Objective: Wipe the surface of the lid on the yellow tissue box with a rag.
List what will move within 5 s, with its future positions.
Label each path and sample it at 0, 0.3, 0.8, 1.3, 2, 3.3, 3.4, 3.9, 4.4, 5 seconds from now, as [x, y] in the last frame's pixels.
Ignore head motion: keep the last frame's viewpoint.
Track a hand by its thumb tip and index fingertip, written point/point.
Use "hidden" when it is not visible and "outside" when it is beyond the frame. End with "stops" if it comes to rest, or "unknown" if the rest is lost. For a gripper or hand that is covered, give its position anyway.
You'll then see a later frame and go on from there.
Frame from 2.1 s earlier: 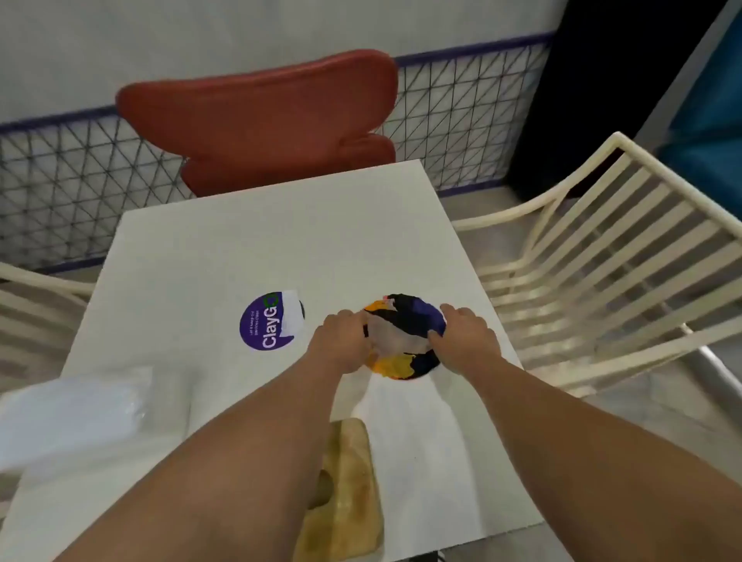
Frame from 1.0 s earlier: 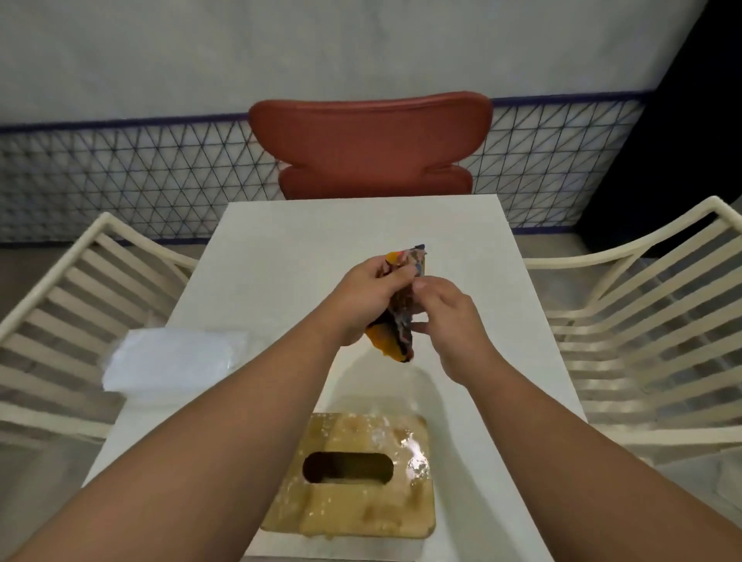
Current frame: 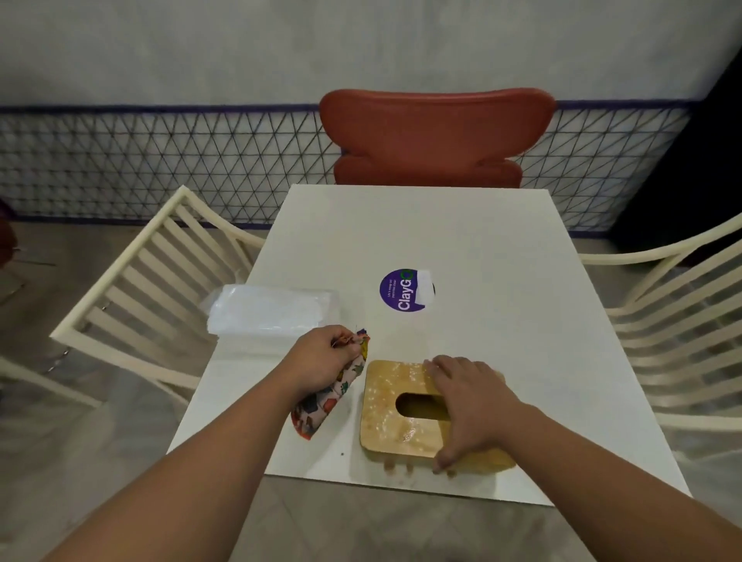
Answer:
multicolored patterned rag: [329, 392] [372, 373] [392, 356] [353, 349] [389, 359] [333, 390] [335, 391] [358, 394] [370, 381] [369, 398]
left hand: [358, 343]/[359, 343] [399, 352]/[389, 348] [399, 355]/[390, 352] [361, 352]/[350, 354] [394, 357]/[388, 352] [363, 366]/[364, 351] [366, 367]/[364, 357] [372, 397]/[365, 390] [378, 387]/[374, 377] [384, 390]/[379, 388]

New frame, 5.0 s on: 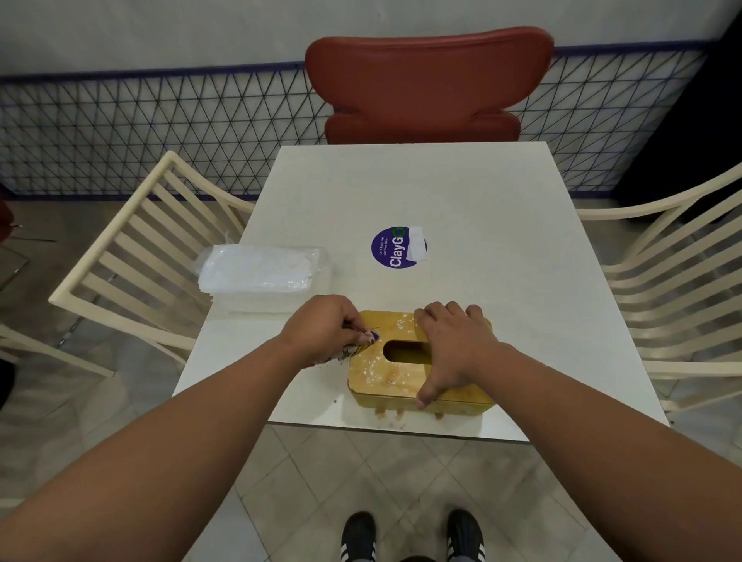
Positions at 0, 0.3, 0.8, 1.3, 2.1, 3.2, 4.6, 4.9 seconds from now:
multicolored patterned rag: [356, 344] [357, 338] [370, 328] [376, 346] [368, 341] [356, 376] [371, 366] [370, 356]
left hand: [371, 336]/[366, 334] [359, 338]/[368, 325] [378, 323]/[382, 316] [385, 339]/[389, 339] [373, 339]/[373, 335] [362, 372]/[364, 369] [381, 361]/[378, 362] [381, 349]/[376, 349]

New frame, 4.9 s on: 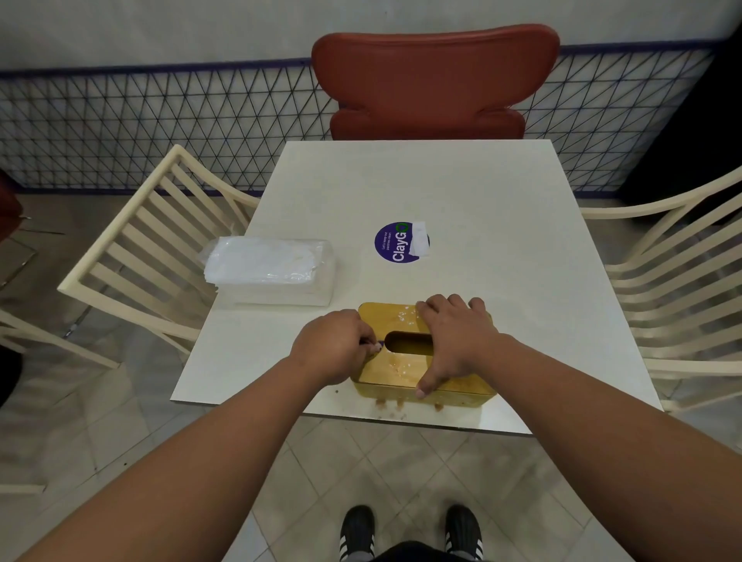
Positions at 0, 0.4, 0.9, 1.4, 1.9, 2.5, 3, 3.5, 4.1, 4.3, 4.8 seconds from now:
multicolored patterned rag: [372, 346] [378, 350] [408, 355] [407, 373] [391, 368] [362, 362] [407, 377] [397, 366] [412, 357] [412, 360] [402, 361]
left hand: [383, 339]/[378, 340] [392, 343]/[389, 342] [420, 351]/[417, 349] [416, 369]/[412, 369] [401, 366]/[398, 364] [369, 357]/[369, 357] [419, 374]/[411, 372] [408, 360]/[403, 361] [422, 348]/[417, 353] [420, 354]/[416, 358] [400, 358]/[399, 359]
right hand: [413, 394]/[416, 305] [414, 393]/[416, 306] [416, 394]/[417, 306] [413, 393]/[415, 305] [415, 394]/[416, 305] [431, 392]/[429, 296] [437, 400]/[433, 305] stops

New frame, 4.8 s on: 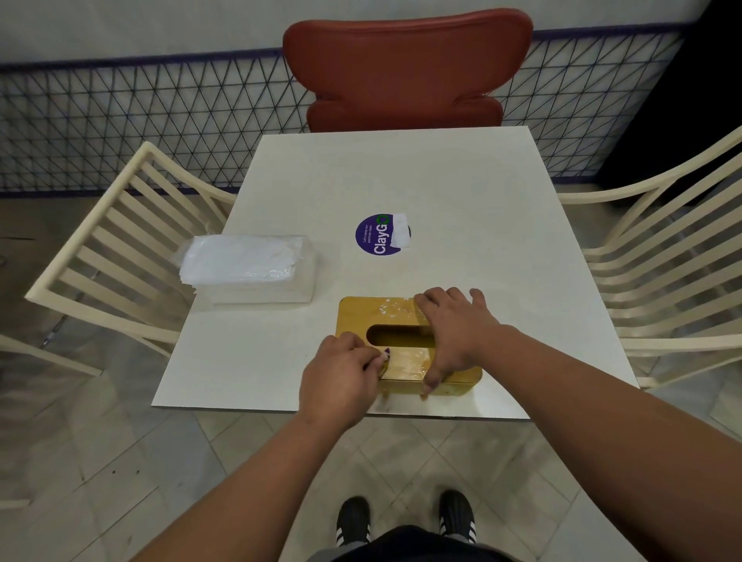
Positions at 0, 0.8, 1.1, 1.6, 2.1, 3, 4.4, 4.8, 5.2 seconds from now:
multicolored patterned rag: [384, 355] [369, 296] [388, 298] [385, 303] [390, 301] [391, 297] [399, 310] stops
left hand: [382, 352]/[382, 352] [368, 288]/[366, 294] [389, 289]/[387, 291] [386, 291]/[385, 295] [390, 299]/[388, 295] [390, 297]/[391, 286] [397, 309]/[403, 303] [404, 306]/[404, 302] [408, 304]/[407, 302]

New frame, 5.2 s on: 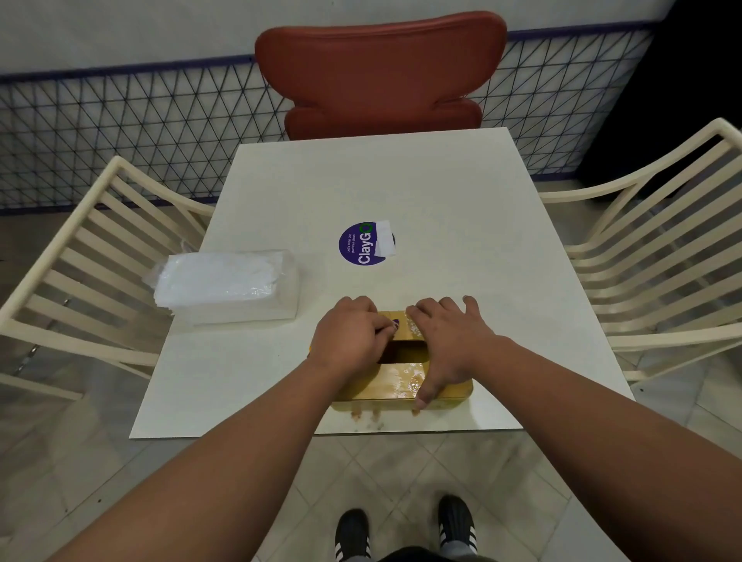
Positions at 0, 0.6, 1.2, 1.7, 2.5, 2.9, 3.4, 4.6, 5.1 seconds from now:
multicolored patterned rag: [391, 326] [343, 329] [350, 381] [382, 370] [413, 364] [400, 379] [415, 382] [431, 369] [438, 376]
left hand: [394, 319]/[393, 316] [343, 328]/[344, 323] [352, 391]/[354, 384] [388, 372]/[390, 363] [416, 363]/[417, 358] [401, 379]/[401, 375] [420, 384]/[418, 380] [439, 365]/[435, 365] [445, 375]/[440, 376]
right hand: [414, 406]/[406, 308] [414, 405]/[405, 308] [414, 404]/[406, 307] [417, 407]/[411, 302] [436, 407]/[426, 309] [437, 409]/[426, 309] [437, 408]/[426, 310] [456, 403]/[435, 297] [456, 405]/[434, 307]

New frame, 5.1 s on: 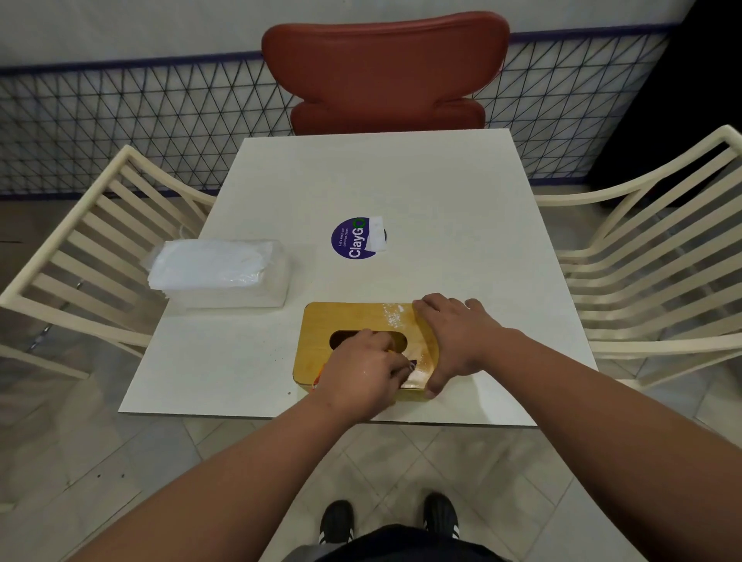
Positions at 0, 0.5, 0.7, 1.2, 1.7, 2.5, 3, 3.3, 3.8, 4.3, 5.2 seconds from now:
multicolored patterned rag: [408, 366] [413, 373] [406, 365] [418, 373] [414, 373] [432, 378] [417, 352] [429, 349] [432, 358] [416, 383] [346, 361]
left hand: [413, 365]/[411, 367] [416, 374]/[415, 372] [412, 365]/[413, 361] [423, 371]/[425, 365] [418, 370]/[421, 364] [437, 377]/[441, 374] [419, 355]/[418, 351] [433, 347]/[434, 346] [436, 359]/[437, 360] [418, 387]/[423, 382] [346, 362]/[347, 366]
right hand: [424, 396]/[413, 301] [423, 395]/[412, 299] [430, 393]/[425, 291] [432, 394]/[429, 297] stops

